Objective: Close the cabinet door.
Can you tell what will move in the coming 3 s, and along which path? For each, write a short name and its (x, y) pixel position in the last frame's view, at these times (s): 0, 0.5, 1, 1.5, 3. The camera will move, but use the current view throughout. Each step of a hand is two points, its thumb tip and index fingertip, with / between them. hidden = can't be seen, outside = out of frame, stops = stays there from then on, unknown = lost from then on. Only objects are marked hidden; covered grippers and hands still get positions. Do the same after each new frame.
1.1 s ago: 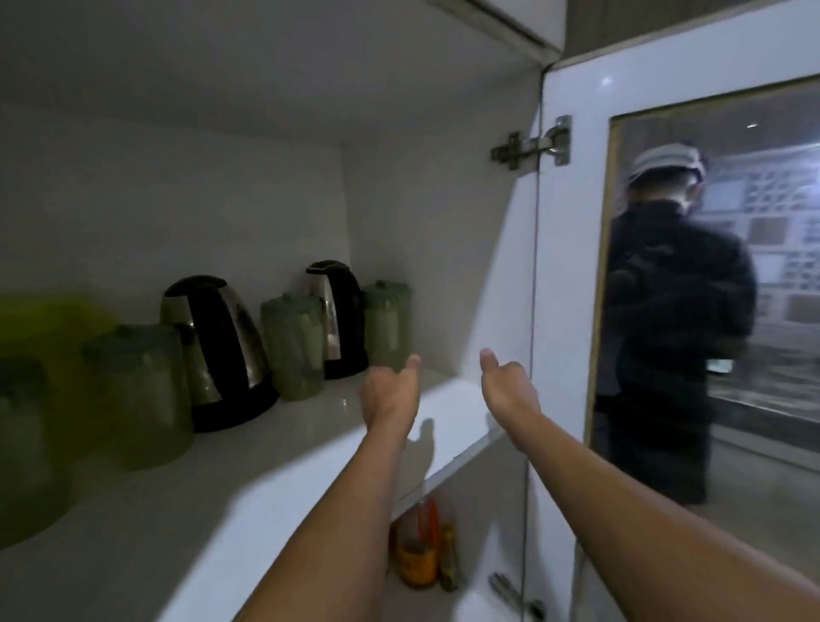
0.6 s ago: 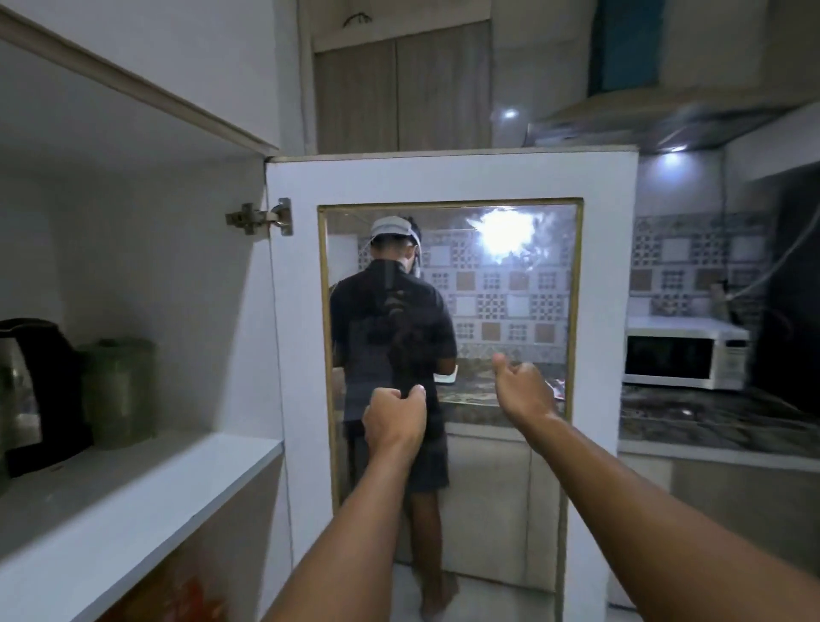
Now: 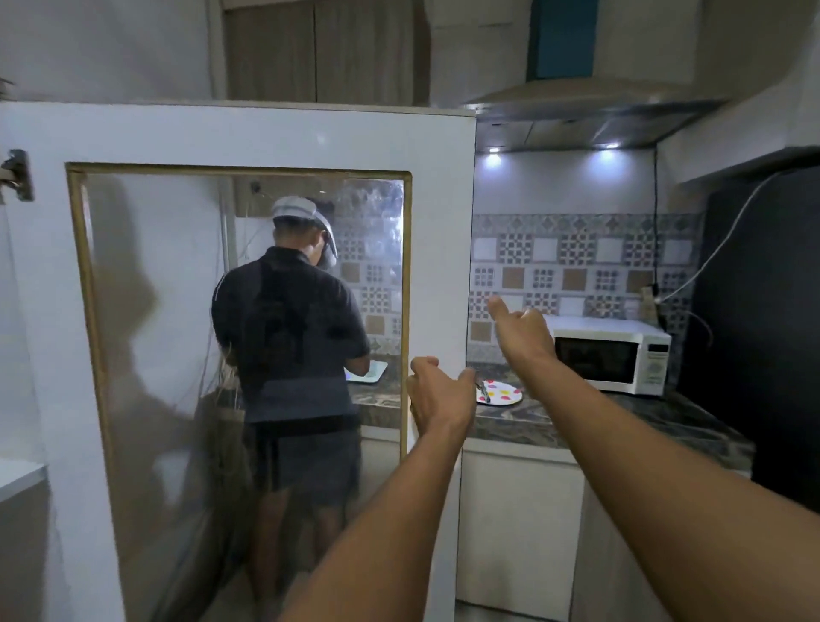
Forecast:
glass-panel cabinet door with wooden frame: (256, 417) (265, 407) (206, 459) outside outside
left hand: (466, 366)/(433, 359) (481, 370)/(431, 353) (449, 488)/(356, 444) unknown
right hand: (491, 294)/(506, 312) (445, 280)/(453, 287) (388, 329)/(410, 333) unknown

